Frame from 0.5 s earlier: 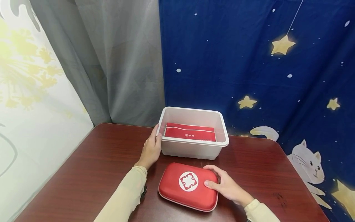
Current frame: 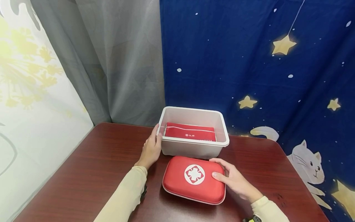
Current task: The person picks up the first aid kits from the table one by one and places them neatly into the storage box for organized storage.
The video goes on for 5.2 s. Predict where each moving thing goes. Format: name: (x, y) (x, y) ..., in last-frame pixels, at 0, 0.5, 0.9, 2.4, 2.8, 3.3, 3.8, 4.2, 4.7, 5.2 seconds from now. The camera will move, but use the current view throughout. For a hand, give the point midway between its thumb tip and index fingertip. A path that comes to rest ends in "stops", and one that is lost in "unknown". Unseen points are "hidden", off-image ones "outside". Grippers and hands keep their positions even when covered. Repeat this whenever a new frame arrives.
red hard-shell first aid kit with white emblem: (194, 179) (195, 174) (196, 164) (200, 127) (199, 125) (196, 124) (192, 124) (190, 125) (191, 128) (195, 132)
right hand: (208, 169) (211, 162) (213, 154) (216, 124) (215, 122) (214, 118) (212, 115) (210, 118) (211, 121) (216, 119)

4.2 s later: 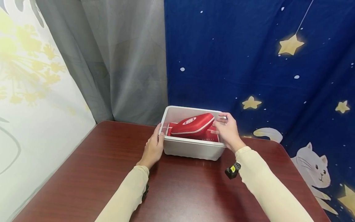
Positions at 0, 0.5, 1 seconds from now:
red hard-shell first aid kit with white emblem: (192, 125) (193, 128) (198, 132)

